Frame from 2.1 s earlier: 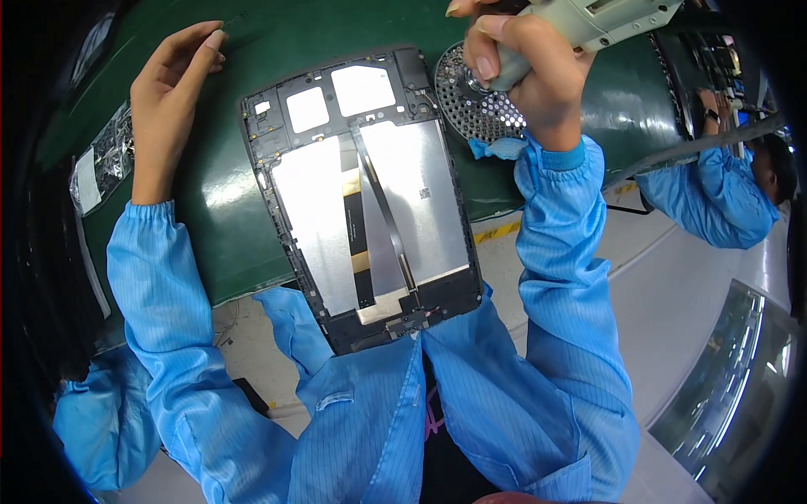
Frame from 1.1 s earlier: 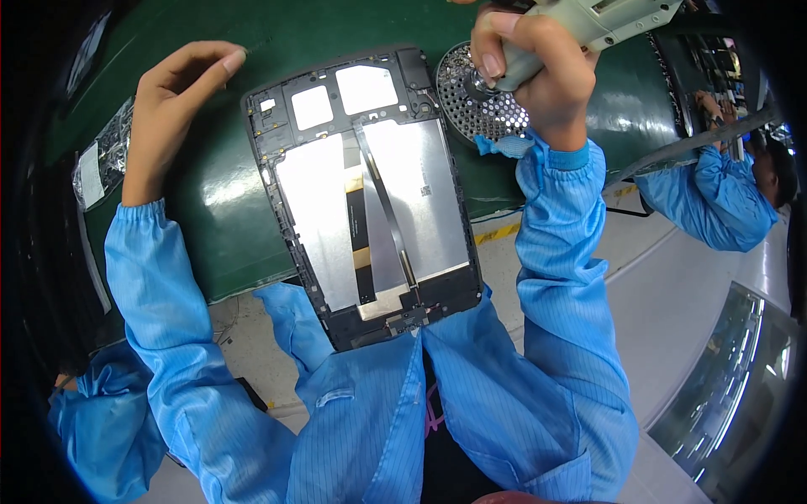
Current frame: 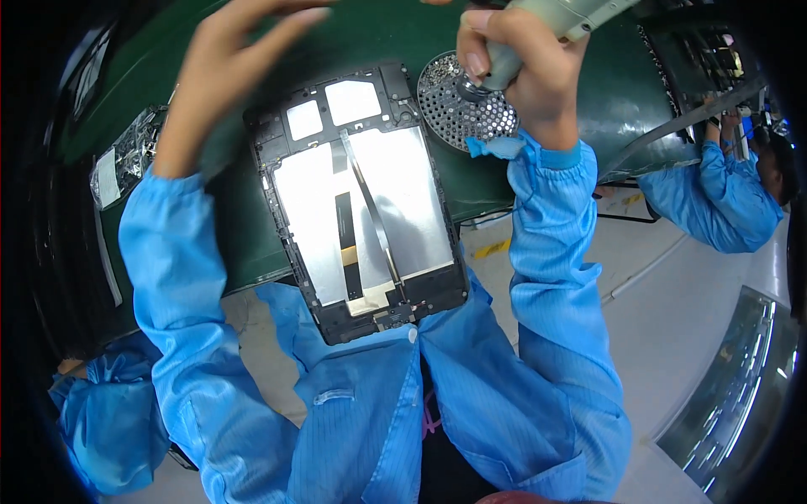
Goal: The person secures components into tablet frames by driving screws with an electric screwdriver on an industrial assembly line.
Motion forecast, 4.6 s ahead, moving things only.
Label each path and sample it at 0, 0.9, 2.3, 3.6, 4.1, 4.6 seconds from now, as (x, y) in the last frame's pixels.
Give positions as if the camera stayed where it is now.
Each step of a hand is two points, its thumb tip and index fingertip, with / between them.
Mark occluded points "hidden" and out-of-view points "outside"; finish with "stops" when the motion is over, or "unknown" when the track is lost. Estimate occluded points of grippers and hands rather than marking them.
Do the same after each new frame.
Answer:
electric screwdriver: (549, 23) (533, 20) (249, 50) (240, 77) (236, 88) (228, 95)
black tablet frame with silver panel: (359, 202) (359, 202) (354, 205) (306, 220) (300, 220) (316, 223)
left hand: (316, 28)/(327, 10) (219, 77)/(220, 70) (255, 104)/(263, 101) stops
right hand: (485, 15)/outside (464, 27)/outside (203, 11)/(190, 17) (202, 39)/(187, 43) (192, 41)/(182, 52) (184, 44)/(165, 53)

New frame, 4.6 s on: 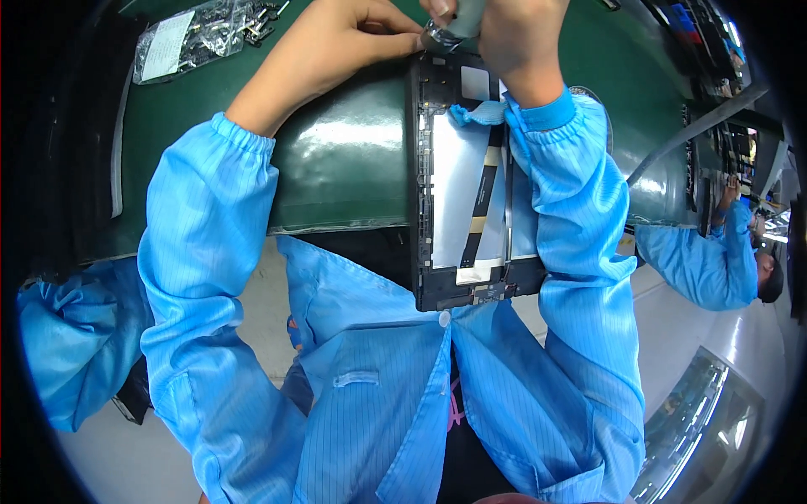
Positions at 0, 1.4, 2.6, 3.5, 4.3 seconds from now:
electric screwdriver: (464, 18) (700, 65) (694, 69) (702, 65) (684, 101)
black tablet frame with silver panel: (482, 183) outside hidden hidden hidden
black tablet frame with silver panel: hidden outside outside (505, 187) (500, 180)
left hand: (408, 42)/(405, 37) outside unknown
right hand: outside (679, 55)/(684, 41) (684, 62)/(692, 59) (675, 42)/(673, 28) (651, 78)/(644, 43)

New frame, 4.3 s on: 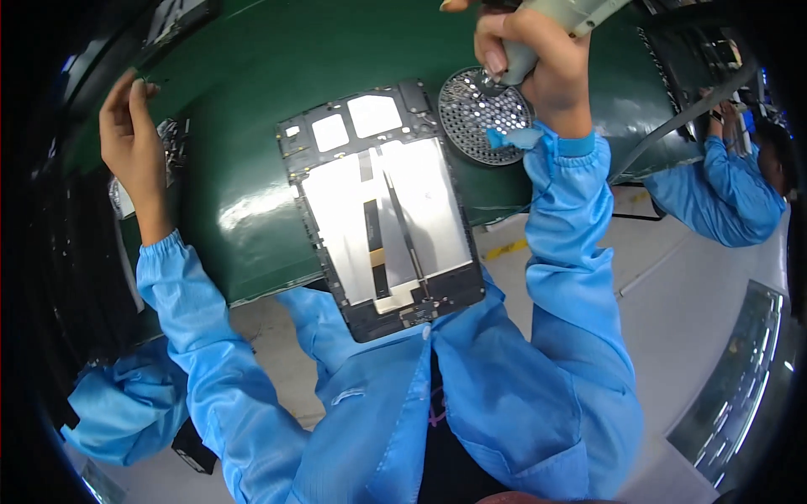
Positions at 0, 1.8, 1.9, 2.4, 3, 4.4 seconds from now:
electric screwdriver: (561, 23) (529, 86) (529, 85) (544, 72) (291, 83) (267, 117)
black tablet frame with silver panel: (382, 212) (382, 212) (382, 212) (382, 212) (370, 214) (355, 219)
small black flex component: (151, 83) (241, 46) (242, 46) (256, 55) hidden hidden
left hand: (151, 80)/(150, 66) (230, 69)/(235, 55) (230, 69)/(235, 57) (241, 69)/(248, 56) (289, 116)/(295, 109) (283, 119)/(287, 117)
right hand: (500, 21)/outside (481, 65)/(451, 34) (489, 77)/(461, 46) (485, 67)/(456, 22) (229, 7)/(219, 7) (220, 50)/(209, 67)

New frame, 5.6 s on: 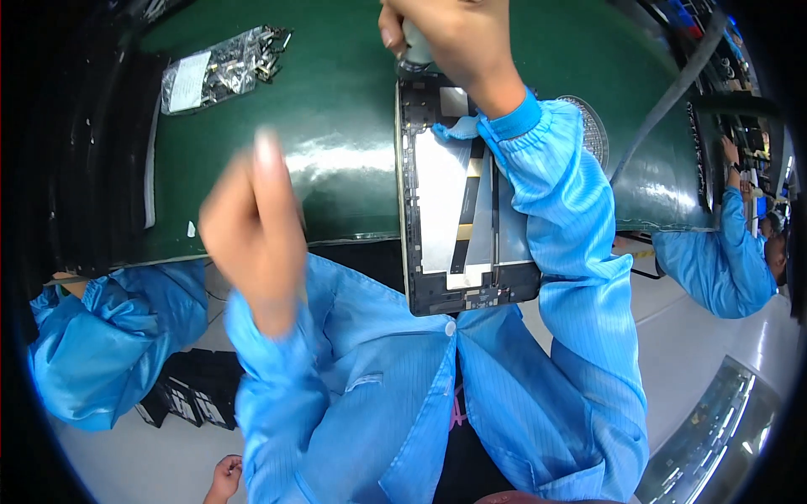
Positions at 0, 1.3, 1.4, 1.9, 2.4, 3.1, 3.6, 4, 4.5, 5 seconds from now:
electric screwdriver: (419, 40) (639, 17) (639, 21) (621, 7) (639, 20) (643, 32) (640, 27) (640, 28) (639, 29) (666, 20)
black tablet frame with silver panel: (469, 195) outside outside outside stops
left hand: (293, 139)/(299, 179) outside outside outside unknown
right hand: outside (610, 15)/(607, 1) (609, 21)/(605, 6) (601, 15)/(604, 3) (603, 14)/(601, 3) (605, 23)/(603, 12) (602, 21)/(599, 9) unknown

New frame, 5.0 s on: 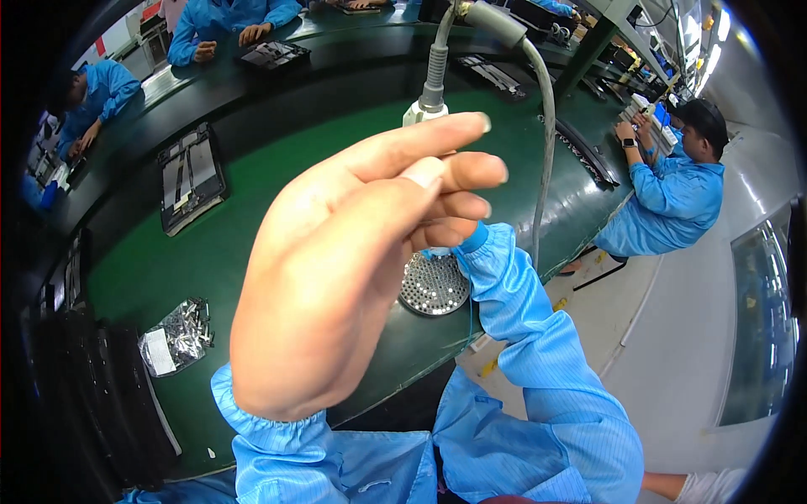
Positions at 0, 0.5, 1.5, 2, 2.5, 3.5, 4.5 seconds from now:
electric screwdriver: (425, 113) (408, 120) (389, 140) (390, 141) (395, 141) (417, 158) (420, 151)
left hand: (429, 169)/(471, 128) (431, 196)/(438, 134) unknown
right hand: (421, 227)/(418, 209) (379, 208)/(376, 193) (370, 174)/(366, 161) (372, 173)/(368, 163) (370, 169)/(369, 158) (380, 181)/(371, 158) (385, 175)/(375, 155)

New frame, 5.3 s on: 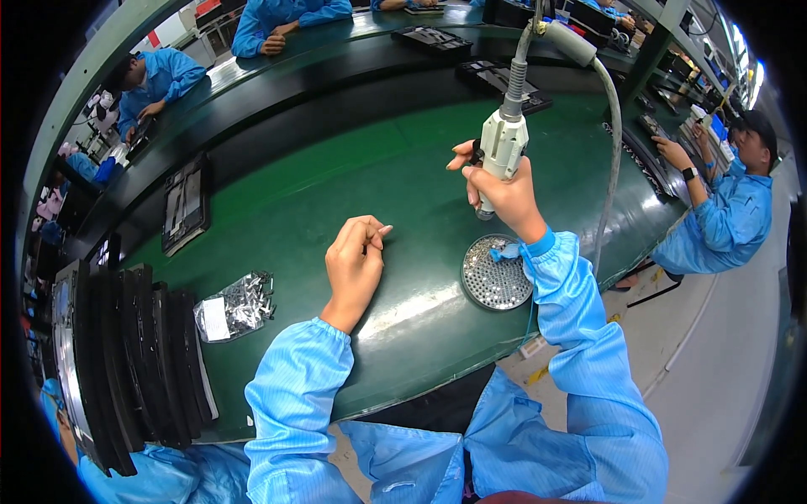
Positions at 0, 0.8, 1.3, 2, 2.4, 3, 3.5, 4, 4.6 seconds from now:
electric screwdriver: (502, 149) (503, 148) (504, 148) (474, 166) (484, 159) (528, 161) hidden hidden (528, 130)
black tablet frame with silver panel: (498, 84) (498, 84) (498, 84) (498, 84) (502, 79) (484, 54) (400, 224) (428, 336) (414, 325)
left hand: (372, 231)/(372, 242) (381, 226)/(378, 220) (386, 232)/(375, 229) (397, 128)/(386, 128) (457, 116)/(426, 124) (464, 69)/(440, 68) (304, 216)/(282, 201) (370, 335)/(342, 312) (441, 407)/(406, 386)
right hand: (469, 169)/(459, 150) (470, 168)/(460, 151) (471, 169)/(461, 152) (452, 187)/(449, 165) (480, 173)/(493, 143) (508, 161)/(514, 140) (516, 126)/(519, 117) (502, 137)/(498, 129) (496, 142)/(490, 131)

